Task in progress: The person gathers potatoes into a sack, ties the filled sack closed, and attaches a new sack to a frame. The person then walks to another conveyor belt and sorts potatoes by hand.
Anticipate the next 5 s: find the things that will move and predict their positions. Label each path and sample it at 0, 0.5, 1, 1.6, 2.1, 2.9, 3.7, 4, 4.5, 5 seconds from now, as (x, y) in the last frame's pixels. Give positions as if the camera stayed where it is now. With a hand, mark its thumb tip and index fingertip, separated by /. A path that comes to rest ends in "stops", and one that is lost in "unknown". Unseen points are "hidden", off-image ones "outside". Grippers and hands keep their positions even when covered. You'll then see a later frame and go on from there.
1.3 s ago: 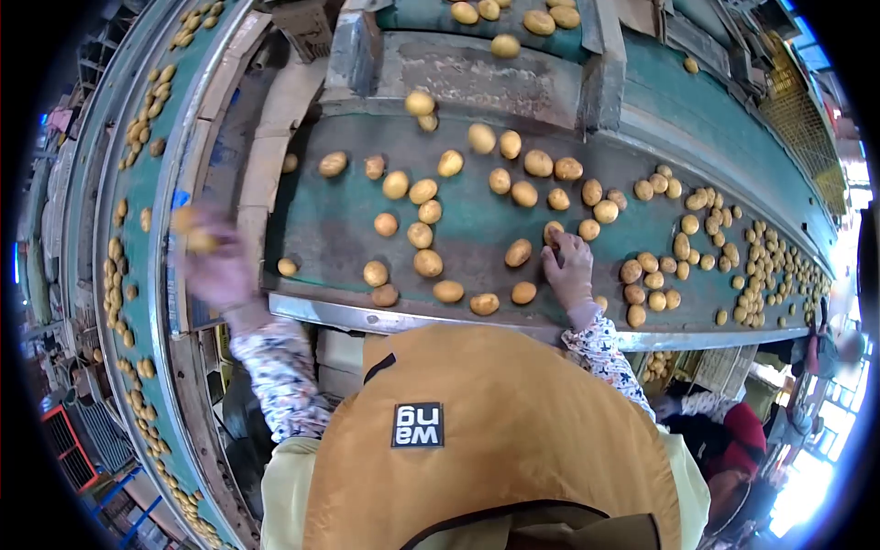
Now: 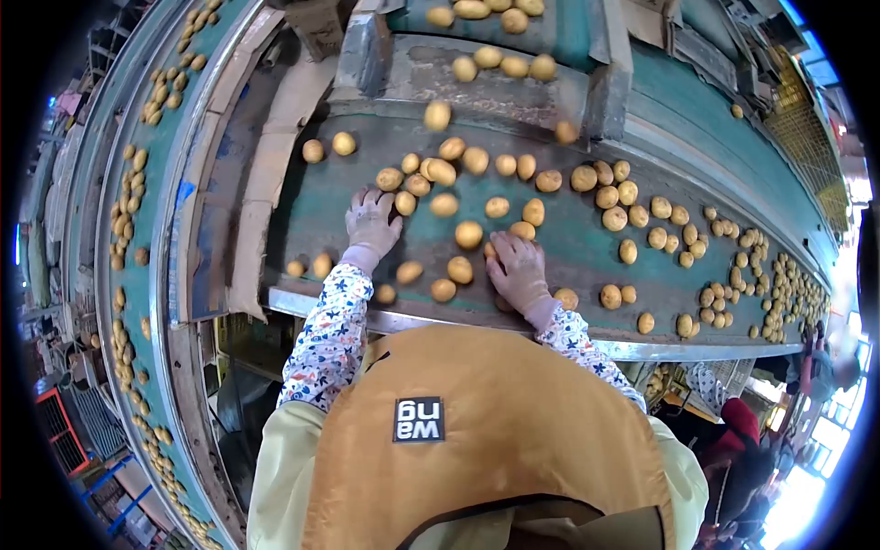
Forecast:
left hand: (396, 221)/(391, 196) (376, 274)/(374, 254) (374, 210)/(377, 179) (352, 196)/(375, 199) (257, 176)/(257, 165) (285, 167)/(300, 164) (260, 163)/(269, 154) (185, 149)/(191, 141) (254, 191)/(256, 172) (249, 184)/(243, 168)
right hand: (491, 262)/(496, 236) (416, 182)/(412, 155) (476, 194)/(479, 178) (353, 219)/(357, 192) (398, 234)/(417, 210) (318, 177)/(327, 154) (294, 160)/(294, 154) (313, 147)/(318, 137) (312, 166)/(315, 149) (280, 148)/(280, 133)

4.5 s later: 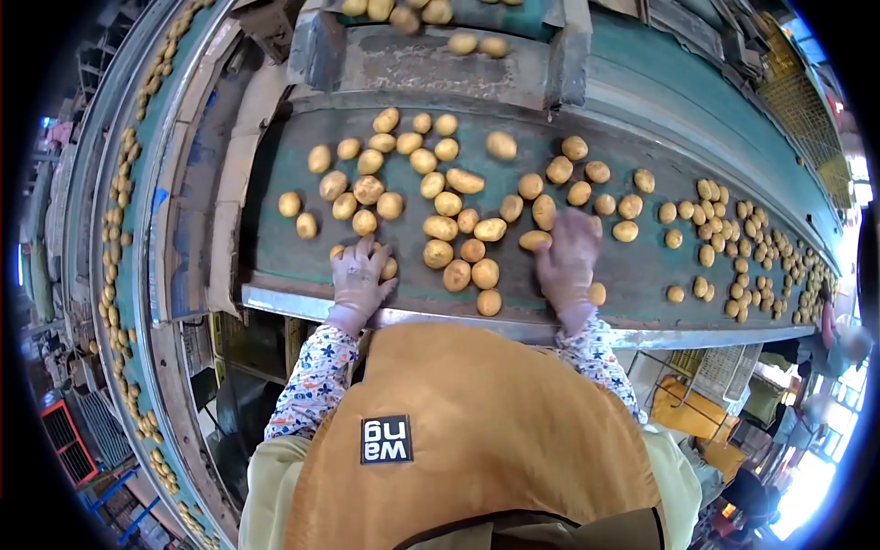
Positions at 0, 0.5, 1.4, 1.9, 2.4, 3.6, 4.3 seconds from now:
left hand: (392, 282)/(390, 246) (375, 268)/(357, 237) (359, 220)/(379, 221) (297, 216)/(289, 194) (200, 195)/(217, 182) (152, 210)/(162, 194) (250, 233)/(251, 215)
right hand: (540, 249)/(550, 219) (442, 198)/(438, 167) (379, 227)/(387, 200) (341, 249)/(335, 232) (314, 199)/(317, 180) (271, 201)/(275, 179) (251, 218)/(249, 202)

